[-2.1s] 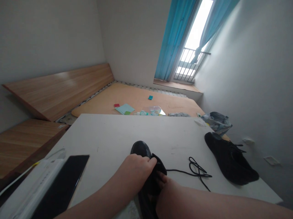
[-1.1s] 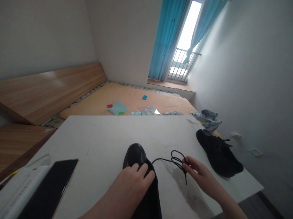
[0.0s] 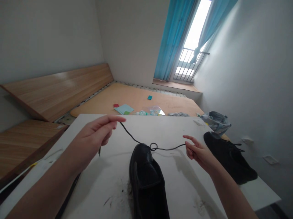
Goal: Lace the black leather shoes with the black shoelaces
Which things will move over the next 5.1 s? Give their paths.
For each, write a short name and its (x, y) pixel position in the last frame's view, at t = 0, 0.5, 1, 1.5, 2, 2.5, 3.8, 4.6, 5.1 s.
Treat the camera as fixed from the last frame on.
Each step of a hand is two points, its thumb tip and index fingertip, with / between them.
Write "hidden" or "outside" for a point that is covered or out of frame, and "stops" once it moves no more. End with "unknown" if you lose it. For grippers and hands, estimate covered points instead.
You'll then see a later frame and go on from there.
black shoelace: (153, 147) (158, 151) (156, 151) (156, 151) (156, 151) (155, 153) (130, 147) (122, 182) (148, 148)
left hand: (118, 123)/(124, 121) (153, 165)/(152, 167) (150, 167)/(153, 163) (150, 167)/(153, 164) (152, 161)/(153, 165) (147, 140)/(154, 126) (123, 139)/(128, 116) (139, 155)/(138, 162) (133, 160)/(124, 169)
right hand: (184, 141)/(182, 139) (167, 161)/(170, 169) (162, 163)/(161, 167) (159, 162)/(161, 168) (158, 160)/(156, 164) (171, 150)/(169, 164) (137, 161)/(137, 164) (140, 158)/(138, 158) (144, 151)/(142, 141)

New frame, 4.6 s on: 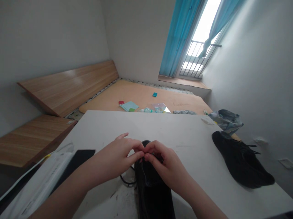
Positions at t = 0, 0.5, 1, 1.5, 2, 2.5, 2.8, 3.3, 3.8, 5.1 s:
black leather shoe: (153, 182) (153, 182) (152, 186) (154, 183) (158, 187) (158, 187) (158, 187) (158, 187) (158, 187) (154, 188)
black shoelace: (128, 179) (154, 146) (154, 145) (152, 146) (162, 154) (162, 150) (163, 152) (164, 156) (167, 163) hidden
left hand: (144, 152)/(143, 160) (138, 158)/(130, 166) (137, 162)/(135, 167) (147, 152)/(150, 156) (157, 153)/(160, 158) (165, 153)/(168, 162) (167, 153)/(166, 153) (164, 154)/(165, 156) (165, 157)/(164, 160) (156, 162)/(157, 155)
right hand: (146, 155)/(144, 155) (150, 148)/(148, 138) (149, 167)/(145, 169) (153, 156)/(151, 160) (172, 153)/(163, 156) (167, 153)/(173, 157) (165, 156)/(174, 155) (160, 159)/(170, 155) (173, 167)/(172, 196) unknown

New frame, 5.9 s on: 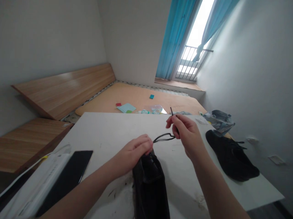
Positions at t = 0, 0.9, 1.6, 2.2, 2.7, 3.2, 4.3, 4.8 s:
black leather shoe: (150, 182) (149, 179) (149, 179) (151, 180) (151, 181) (152, 182) (157, 193) (151, 184)
black shoelace: (163, 137) (153, 157) (151, 158) (150, 159) (150, 160) (151, 160) (164, 164) (165, 177)
left hand: (153, 142)/(148, 155) (130, 154)/(123, 164) (128, 161)/(125, 169) (134, 165)/(132, 172) (136, 166)/(142, 167) (144, 167)/(142, 170) (161, 166)/(162, 173) (151, 152)/(156, 154)
right hand: (171, 116)/(169, 123) (165, 163)/(165, 173) (163, 163)/(161, 167) (162, 169)/(156, 159) (161, 162)/(155, 165) (159, 162)/(155, 164) (164, 172)/(154, 185) unknown

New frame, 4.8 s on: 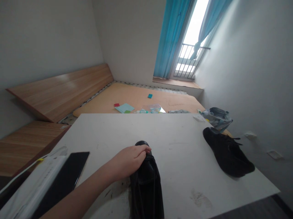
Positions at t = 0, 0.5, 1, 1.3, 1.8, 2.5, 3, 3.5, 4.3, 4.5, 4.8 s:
black shoelace: (155, 175) (155, 191) (158, 152) (152, 153) (149, 159) stops
left hand: (145, 151)/(152, 153) (145, 152)/(151, 154) (155, 162)/(161, 167) (135, 126)/(131, 141) (127, 150)/(122, 158) (128, 167)/(130, 173) (128, 168)/(129, 175) (130, 168)/(131, 175) (135, 175)/(137, 176) (133, 174)/(137, 176) (133, 173)/(138, 177)

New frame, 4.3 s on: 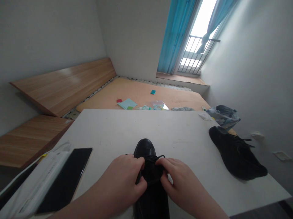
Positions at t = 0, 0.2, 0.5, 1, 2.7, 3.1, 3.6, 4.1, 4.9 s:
black leather shoe: (151, 180) (151, 180) (152, 181) (153, 189) (147, 183) stops
black shoelace: (152, 159) (152, 159) (152, 159) (159, 157) (156, 187) (160, 148) (154, 144) (153, 155) (155, 158)
left hand: (140, 176)/(142, 177) (137, 174)/(141, 177) (137, 173)/(142, 178) (152, 164)/(155, 169) (150, 153)/(159, 154) (157, 172)/(157, 175) (157, 153)/(146, 167) (155, 142)/(157, 150) (154, 157)/(158, 158)
right hand: (164, 173)/(155, 170) (164, 170)/(158, 173) (163, 170)/(158, 172) (162, 167)/(157, 168) (195, 172)/(194, 203) (166, 122)/(160, 136) (162, 127)/(157, 132) (161, 154)/(157, 156) (152, 171)/(153, 177)

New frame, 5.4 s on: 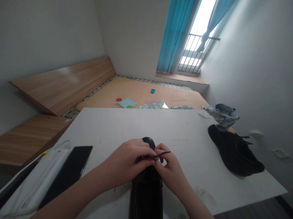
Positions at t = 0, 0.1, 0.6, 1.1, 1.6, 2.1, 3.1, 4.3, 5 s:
black shoelace: (153, 157) (153, 156) (157, 154) (149, 161) (150, 161) (149, 163) (151, 160) (149, 163) (149, 163)
left hand: (155, 161)/(158, 163) (153, 160)/(156, 161) (147, 155)/(151, 156) (116, 153)/(122, 146) (143, 167)/(138, 172) (139, 167)/(133, 173) (151, 164)/(153, 168) (146, 166)/(145, 166) (137, 166)/(133, 169)
right hand: (152, 158)/(153, 166) (151, 158)/(150, 165) (169, 150)/(166, 158) (178, 149)/(176, 144) (159, 162)/(158, 166) (162, 165)/(165, 172) (153, 158)/(156, 165) (153, 165)/(153, 169) (167, 166)/(164, 169)

